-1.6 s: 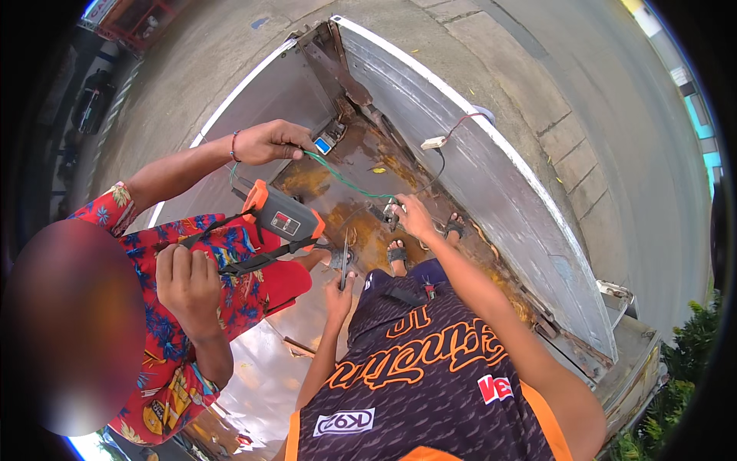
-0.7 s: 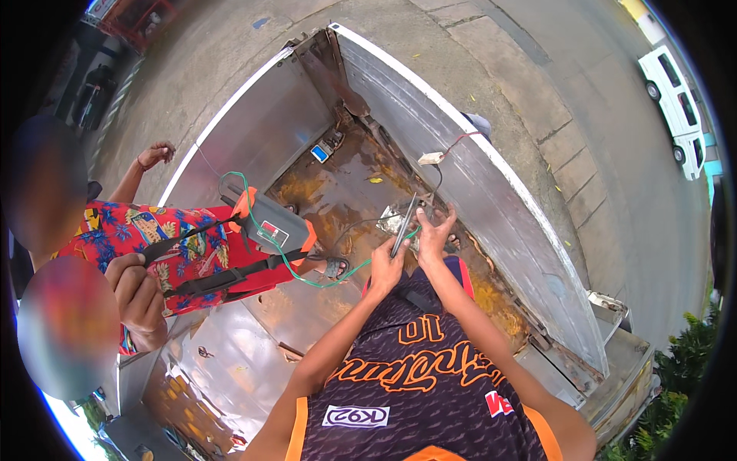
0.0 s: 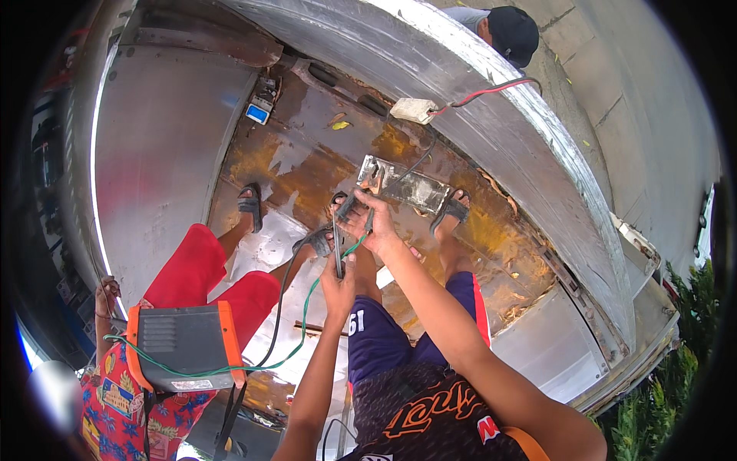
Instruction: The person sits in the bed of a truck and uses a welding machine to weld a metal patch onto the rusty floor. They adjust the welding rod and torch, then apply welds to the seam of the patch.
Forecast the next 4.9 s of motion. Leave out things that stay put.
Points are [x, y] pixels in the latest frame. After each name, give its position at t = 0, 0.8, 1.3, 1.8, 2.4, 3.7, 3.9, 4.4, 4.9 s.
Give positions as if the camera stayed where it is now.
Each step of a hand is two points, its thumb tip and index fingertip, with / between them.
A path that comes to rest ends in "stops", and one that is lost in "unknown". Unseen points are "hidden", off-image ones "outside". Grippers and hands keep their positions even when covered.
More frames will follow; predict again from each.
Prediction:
bundle of grey welding rods: [337, 251] [376, 237] [318, 174] [338, 177] [295, 210] [282, 222] stops
ground clamp with green wire: [359, 203] [359, 150] [335, 121] [338, 120] [280, 103] [279, 69] [280, 62] [292, 50] [286, 62]
left hand: [352, 253]/[348, 250] [383, 233]/[379, 237] [318, 166]/[322, 173] [331, 157]/[339, 169] [264, 208]/[279, 207] [254, 217]/[274, 222] [254, 218]/[273, 223] [258, 220]/[278, 226] [257, 222]/[276, 228]
right hand: [359, 189]/[352, 191] [359, 139]/[352, 146] [324, 112]/[327, 126] [333, 105]/[329, 117] [266, 110]/[274, 110] [271, 87]/[293, 54] [282, 78]/[294, 45] [300, 61]/[300, 38] [290, 76]/[296, 45]

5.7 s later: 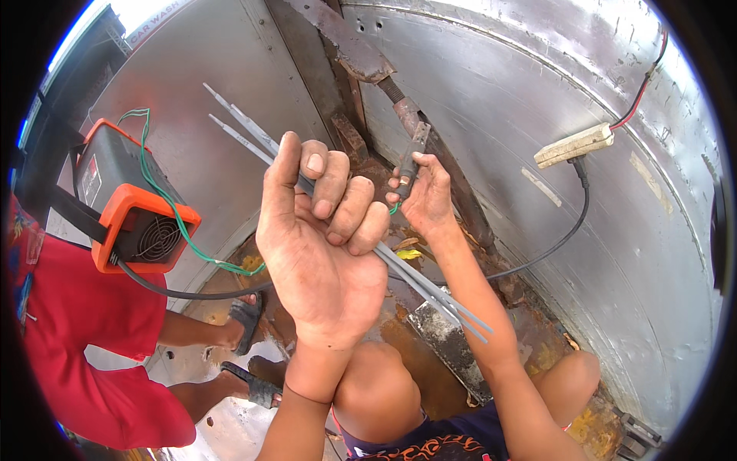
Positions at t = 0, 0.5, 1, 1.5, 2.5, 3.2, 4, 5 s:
bundle of grey welding rods: [340, 213] [405, 242] [438, 292] [505, 274] [492, 303] [521, 282] [392, 352] [453, 229]
ground clamp with green wire: [412, 161] [521, 237] [575, 295] [520, 278] [535, 279] [546, 283] stops
left hand: [281, 144]/[308, 174] [350, 124]/[366, 170] [432, 161]/[445, 231] [513, 199]/[518, 246] [521, 221]/[515, 255] [531, 262]/[517, 284] [427, 324]/[422, 335] [471, 195]/[471, 194]
right hand: [421, 153]/[405, 159] [413, 235]/[405, 239] [509, 327]/[508, 285] [448, 261]/[442, 266] [462, 251]/[450, 261] [479, 295]/[474, 301] [538, 266]/[539, 266] [516, 251]/[518, 272]

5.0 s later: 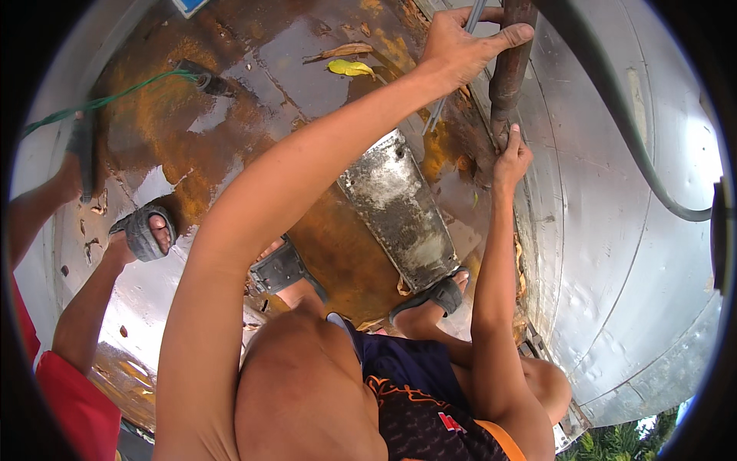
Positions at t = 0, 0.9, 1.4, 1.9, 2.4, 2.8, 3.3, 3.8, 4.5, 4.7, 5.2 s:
bundle of grey welding rods: [457, 58] [416, 65] [247, 199] [123, 116] [292, 125] [351, 130] [274, 179] [368, 165] [391, 191] [385, 189] [364, 196]
ground clamp with green wire: [210, 81] [210, 81] [210, 81] [122, 87] [348, 98] [454, 116] [444, 76] [481, 143] [482, 139] [492, 138] [496, 143]
left hand: [529, 32]/[509, 25] [470, 24]/[451, 29] [250, 177]/[273, 185] [136, 65]/[112, 70] [360, 103]/[339, 73] [418, 99]/[398, 80] [296, 123]/[297, 122] [411, 167]/[389, 127] [433, 177]/[419, 154] [423, 176]/[408, 153] [400, 162]/[391, 148]
right hand: [512, 125]/[502, 150] [511, 113]/[512, 137] [430, 97]/[456, 103] [191, 119]/[209, 112] [332, 136]/[297, 101] [473, 110]/[437, 73] [450, 39]/[410, 53] [482, 113]/[453, 121] [484, 110]/[457, 119] [500, 111]/[459, 111] [506, 133]/[449, 124]

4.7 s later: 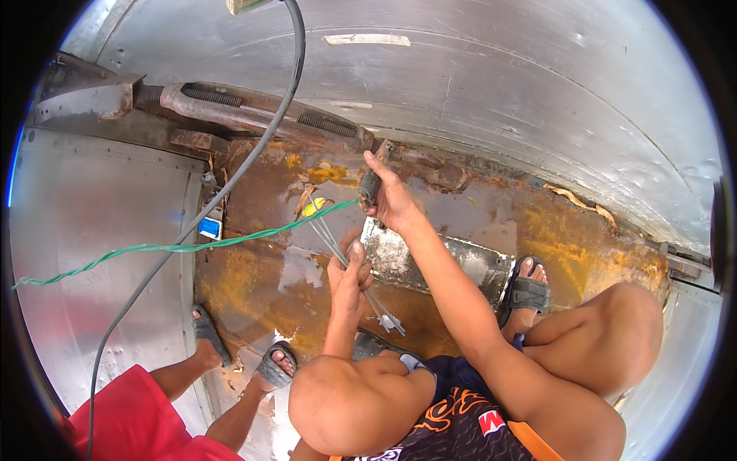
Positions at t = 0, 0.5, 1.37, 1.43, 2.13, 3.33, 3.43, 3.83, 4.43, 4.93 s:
bundle of grey welding rods: [351, 265] [351, 276] [278, 324] [269, 347] outside hidden hidden hidden hidden hidden
ground clamp with green wire: [373, 179] [372, 181] [259, 346] [259, 346] hidden hidden hidden hidden hidden hidden
left hand: [358, 242]/[358, 232] [347, 244]/[352, 236] [281, 335]/[275, 324] [272, 344]/[265, 329] outside/[128, 455] unknown
right hand: [369, 154]/[363, 178] [387, 160]/[365, 191] [327, 175]/[330, 178] [256, 278]/[267, 248] unknown

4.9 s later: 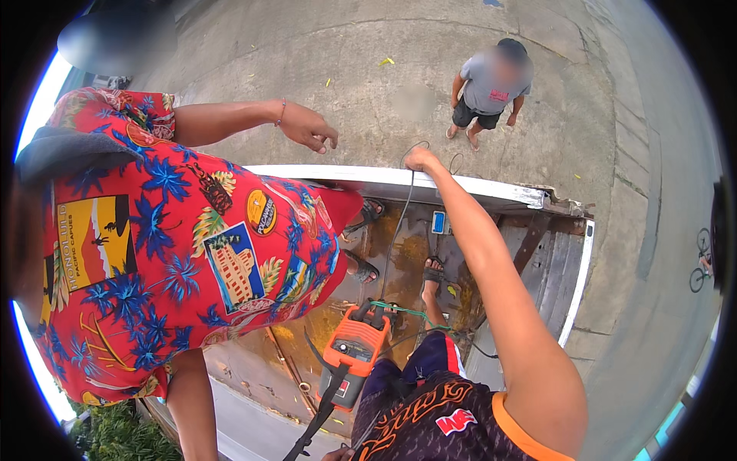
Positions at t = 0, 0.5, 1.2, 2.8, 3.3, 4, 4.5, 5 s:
bundle of grey welding rods: [302, 377] [361, 309] [426, 207] hidden hidden hidden outside outside
black electrode holder with cable: hidden [418, 141] [491, 167] hidden hidden outside outside outside
left hand: outside [372, 303]/[373, 323] [435, 147]/[442, 156] unknown
right hand: [404, 165]/[409, 166] [414, 174]/[415, 172] [423, 426]/[440, 416] [444, 441]/[441, 435] [405, 431]/[402, 426] outside outside outside

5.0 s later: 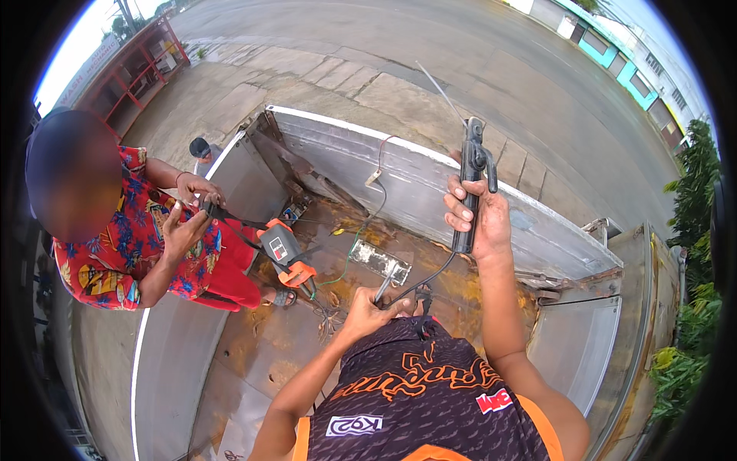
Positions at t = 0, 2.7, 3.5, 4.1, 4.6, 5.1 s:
bundle of grey welding rods: [382, 288] [293, 99] [285, 288] [352, 309] [368, 202] [261, 220]
black electrode holder with cable: [471, 184] [530, 119] [466, 159] [548, 148] [563, 197] [571, 168]
black sunglasses: hidden hidden [413, 222] [472, 238] [524, 218] hidden
left hand: [407, 303]/[400, 303] outside [354, 227]/[339, 217] [383, 299]/[370, 291] [466, 259]/[477, 252] [246, 280]/[249, 388]
right hand: [475, 179]/[449, 156] [548, 64]/[541, 51] [442, 198]/[439, 161] [547, 207]/[543, 152] [608, 142]/[602, 141] [612, 148]/[609, 147]

